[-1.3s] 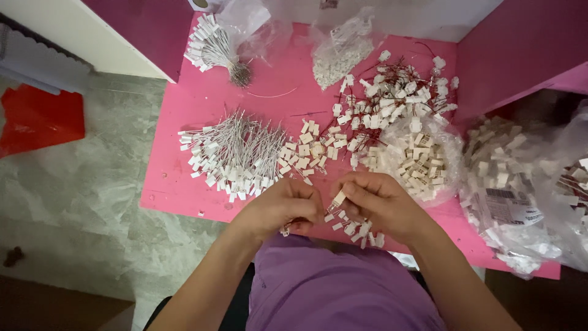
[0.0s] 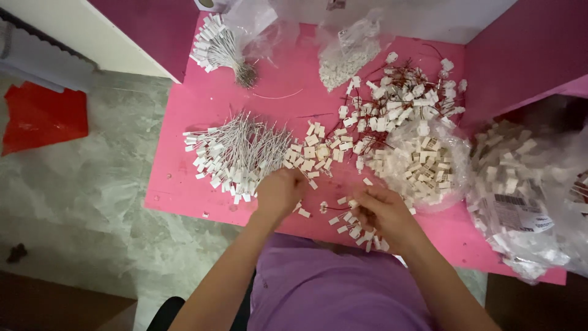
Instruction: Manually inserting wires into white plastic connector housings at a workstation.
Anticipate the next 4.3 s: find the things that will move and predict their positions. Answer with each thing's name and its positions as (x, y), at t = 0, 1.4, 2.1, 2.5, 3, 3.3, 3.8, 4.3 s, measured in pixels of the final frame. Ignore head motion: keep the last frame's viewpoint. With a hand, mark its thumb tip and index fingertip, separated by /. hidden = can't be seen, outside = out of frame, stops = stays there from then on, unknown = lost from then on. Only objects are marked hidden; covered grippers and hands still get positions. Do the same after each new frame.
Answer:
cream plastic connector housing: (354, 203) (347, 191) (350, 190) (352, 187) (351, 190) (345, 197) (344, 198) (339, 198)
red wire lead with white plug: (331, 208) (318, 195) hidden hidden hidden hidden hidden hidden
left hand: (304, 179)/(302, 176) (341, 195)/(343, 182) (342, 189)/(344, 177) (341, 197)/(345, 179) (344, 198)/(348, 183) (340, 203)/(340, 189) (337, 207)/(342, 190) (336, 204)/(338, 194)
right hand: (358, 192)/(350, 199) (354, 186)/(344, 193) (354, 185)/(347, 188) (360, 183)/(353, 183) (364, 185)/(360, 184) (357, 190)/(352, 193) (357, 191)/(353, 194) (351, 193)/(347, 196)

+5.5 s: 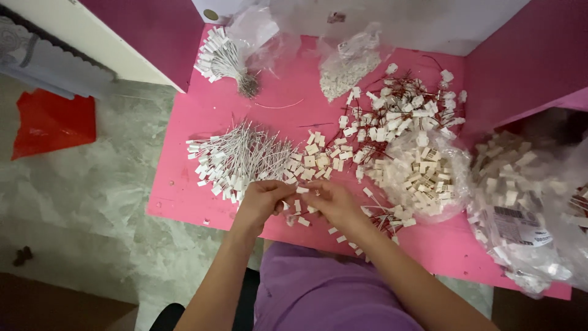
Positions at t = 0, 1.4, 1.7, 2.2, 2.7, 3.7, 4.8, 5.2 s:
cream plastic connector housing: hidden (340, 225) (374, 197) (381, 203) (376, 203) hidden (356, 191) (352, 195)
red wire lead with white plug: hidden (315, 237) (353, 210) (359, 215) (349, 219) (343, 193) (341, 201) (343, 200)
white wire lead with white plug: (298, 190) (307, 174) (344, 179) (353, 198) (357, 194) (354, 206) (314, 226) (314, 226)
left hand: (291, 188)/(294, 195) (294, 151)/(298, 148) (339, 191)/(340, 192) (346, 211)/(356, 209) (355, 204)/(359, 208) (341, 214)/(343, 222) (345, 201)/(348, 213) (342, 205)/(346, 216)
right hand: (306, 195)/(304, 191) (326, 203)/(327, 217) (367, 175)/(355, 173) (377, 179)/(369, 180) (367, 180)/(365, 189) (370, 185)/(362, 193) (366, 189)/(355, 175) (362, 194)/(352, 186)

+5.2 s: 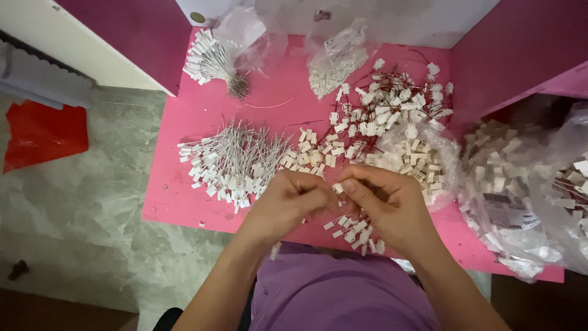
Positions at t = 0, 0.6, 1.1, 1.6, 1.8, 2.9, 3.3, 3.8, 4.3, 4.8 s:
cream plastic connector housing: (338, 188) (336, 189) (347, 187) (346, 190) (347, 192) (381, 189) (364, 190) (359, 191) (359, 194) (366, 184)
white wire lead with white plug: (301, 222) (299, 224) (302, 229) (335, 194) (336, 196) (356, 201) (337, 208) (331, 209) (344, 203) (345, 189)
left hand: (328, 199)/(333, 209) (325, 196)/(333, 202) (333, 201)/(333, 205) (333, 192)/(337, 184) (332, 191)/(331, 189) (315, 179)/(313, 179) (344, 173)/(348, 165) (349, 185)/(353, 174) (351, 182)/(356, 173) (358, 192)/(359, 175)
right hand: (348, 186)/(338, 179) (346, 187)/(338, 179) (363, 181)/(353, 180) (359, 185)/(349, 182) (359, 185)/(345, 183) (386, 182)/(379, 182) (370, 182)/(360, 182) (365, 184)/(357, 187) (365, 185)/(357, 186) (377, 176)/(372, 177)

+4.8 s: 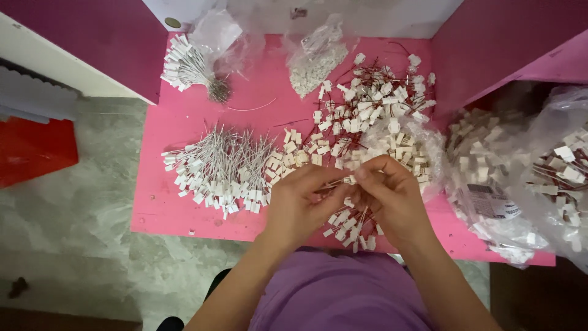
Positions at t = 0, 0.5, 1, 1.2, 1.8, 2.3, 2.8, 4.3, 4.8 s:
cream plastic connector housing: (349, 180) (345, 183) (344, 184) (342, 185) (350, 183) (382, 200) (390, 200) hidden hidden
white wire lead with white plug: (329, 187) (324, 192) (324, 194) (322, 193) (349, 201) (362, 205) (365, 208) hidden hidden
red wire lead with white plug: hidden hidden hidden hidden hidden hidden hidden (263, 229) (221, 224)
left hand: (344, 188)/(345, 171) (340, 193)/(340, 176) (336, 194)/(336, 178) (336, 193)/(335, 179) (342, 203)/(343, 189) (352, 215)/(353, 207) (348, 188)/(347, 181) (291, 194)/(300, 203) (241, 191)/(249, 194)
right hand: (363, 171)/(359, 173) (359, 174)/(359, 179) (356, 177)/(357, 184) (357, 175)/(357, 184) (352, 190)/(352, 193) (383, 194)/(383, 192) (385, 152)/(388, 150) (305, 181)/(301, 185) (293, 221)/(297, 211)

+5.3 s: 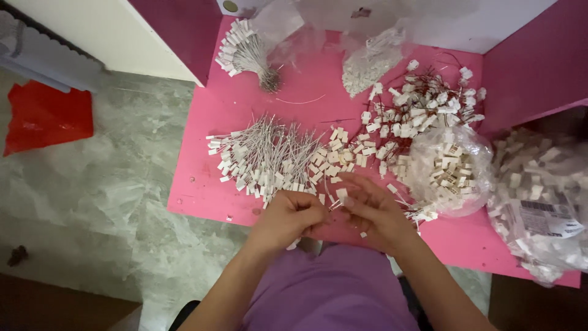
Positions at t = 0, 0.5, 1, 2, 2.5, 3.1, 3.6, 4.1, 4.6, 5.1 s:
red wire lead with white plug: (296, 241) (317, 241) (320, 238) (322, 237) (323, 236) (406, 204) (361, 223) (353, 227) hidden hidden
cream plastic connector housing: (342, 195) (360, 178) (368, 171) (350, 192) (354, 193) (426, 195) (381, 205) (372, 202) (373, 185) (365, 185)
left hand: (323, 214)/(323, 223) (335, 201)/(343, 210) (343, 195)/(350, 205) (344, 202)/(349, 205) (342, 201)/(348, 207) (349, 179)/(348, 177) (354, 184)/(353, 177) (369, 189)/(373, 180) (367, 189)/(371, 178) (358, 190)/(362, 179)
right hand: (346, 203)/(341, 182) (370, 184)/(359, 161) (375, 177)/(367, 160) (357, 185)/(344, 188) (363, 189)/(350, 189) (437, 186)/(430, 187) (383, 194)/(376, 198) (375, 190)/(370, 194) (384, 176)/(376, 182) (377, 180)/(362, 191)

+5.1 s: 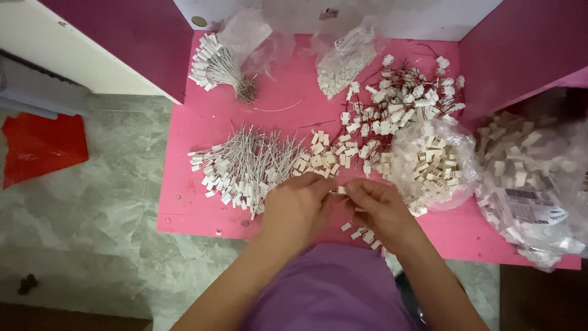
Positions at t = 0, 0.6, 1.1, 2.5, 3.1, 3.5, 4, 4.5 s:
cream plastic connector housing: (341, 190) (344, 193) (342, 200) hidden (360, 205) (366, 222) (366, 210) hidden
white wire lead with white plug: hidden hidden hidden (332, 187) (322, 196) (329, 196) (332, 201) (326, 202)
left hand: (331, 197)/(335, 185) (342, 201)/(340, 191) (339, 208)/(341, 197) (325, 192)/(328, 166) (306, 192)/(315, 198) (325, 202)/(329, 202) (325, 192)/(330, 193) (336, 181)/(337, 181)
right hand: (354, 184)/(342, 196) (358, 188)/(346, 195) (354, 195)/(345, 205) (352, 184)/(349, 189) (338, 211)/(344, 215) (346, 205)/(347, 215) (338, 207)/(329, 217) (351, 203)/(341, 199)

